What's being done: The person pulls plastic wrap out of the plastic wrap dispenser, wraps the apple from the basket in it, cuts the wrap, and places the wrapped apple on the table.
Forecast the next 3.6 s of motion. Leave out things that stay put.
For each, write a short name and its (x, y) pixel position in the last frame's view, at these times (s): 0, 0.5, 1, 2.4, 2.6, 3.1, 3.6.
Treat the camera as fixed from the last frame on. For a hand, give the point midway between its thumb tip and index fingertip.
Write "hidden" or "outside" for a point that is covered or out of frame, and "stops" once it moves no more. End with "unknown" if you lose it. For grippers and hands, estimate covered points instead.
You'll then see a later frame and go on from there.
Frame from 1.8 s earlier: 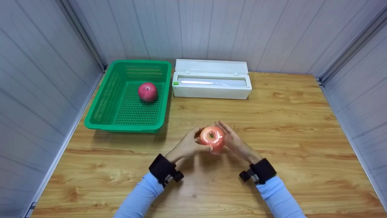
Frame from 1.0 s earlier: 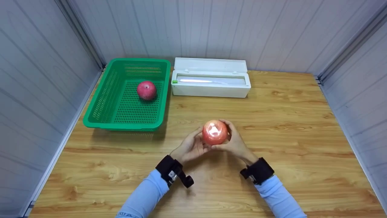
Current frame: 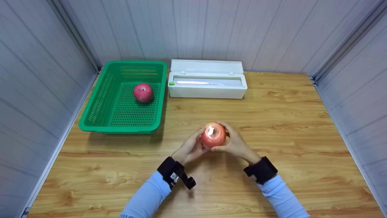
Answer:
orange-red apple in plastic wrap: (213, 135) (216, 134) (251, 115) (272, 97) stops
left hand: (207, 127) (209, 127) (203, 134) (205, 152) (205, 152) (205, 154) (199, 151)
right hand: (212, 134) (214, 133) (251, 113) (269, 96) (273, 95) (277, 95) (270, 105)

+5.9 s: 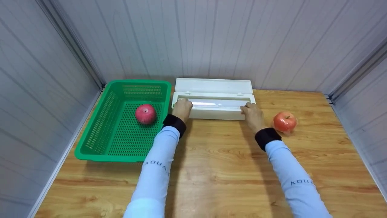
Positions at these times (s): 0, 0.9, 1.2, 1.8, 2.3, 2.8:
clear sheet of plastic wrap: (217, 106) (217, 105) (216, 104) (217, 103) (219, 101) (219, 97)
left hand: (185, 105) (185, 102) (185, 99) (184, 96) (185, 94) (184, 87)
right hand: (240, 109) (240, 106) (240, 102) (242, 102) (244, 97) (247, 91)

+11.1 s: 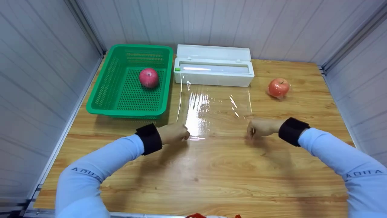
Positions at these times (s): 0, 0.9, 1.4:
right hand: (251, 138) (246, 145) (242, 139)

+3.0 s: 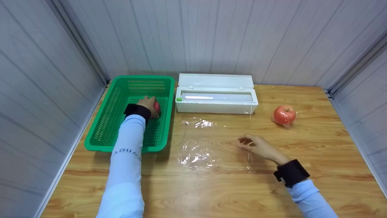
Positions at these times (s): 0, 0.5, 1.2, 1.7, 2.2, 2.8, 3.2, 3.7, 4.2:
dark pink apple: (155, 108) (153, 107) (169, 108) (205, 140) (218, 151) (219, 151) (215, 151) stops
left hand: (154, 105) (151, 103) (167, 109) (203, 140) (216, 150) (218, 151) (207, 156) (201, 169) (200, 163)
right hand: (237, 142) (239, 143) (240, 144) (238, 148) (234, 154) (230, 156) (228, 165) (224, 171) (224, 167)

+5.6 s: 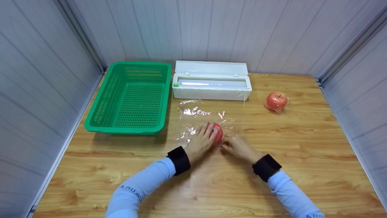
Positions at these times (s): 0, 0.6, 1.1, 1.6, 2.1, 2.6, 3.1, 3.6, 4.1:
clear sheet of plastic wrap: (211, 116) (211, 111) stops
left hand: (210, 133) (214, 134) (213, 132) (211, 125) (207, 123) (184, 126) (191, 136) (183, 127) (211, 128)
right hand: (218, 143) (218, 138) (215, 129) (214, 125) (212, 122) stops

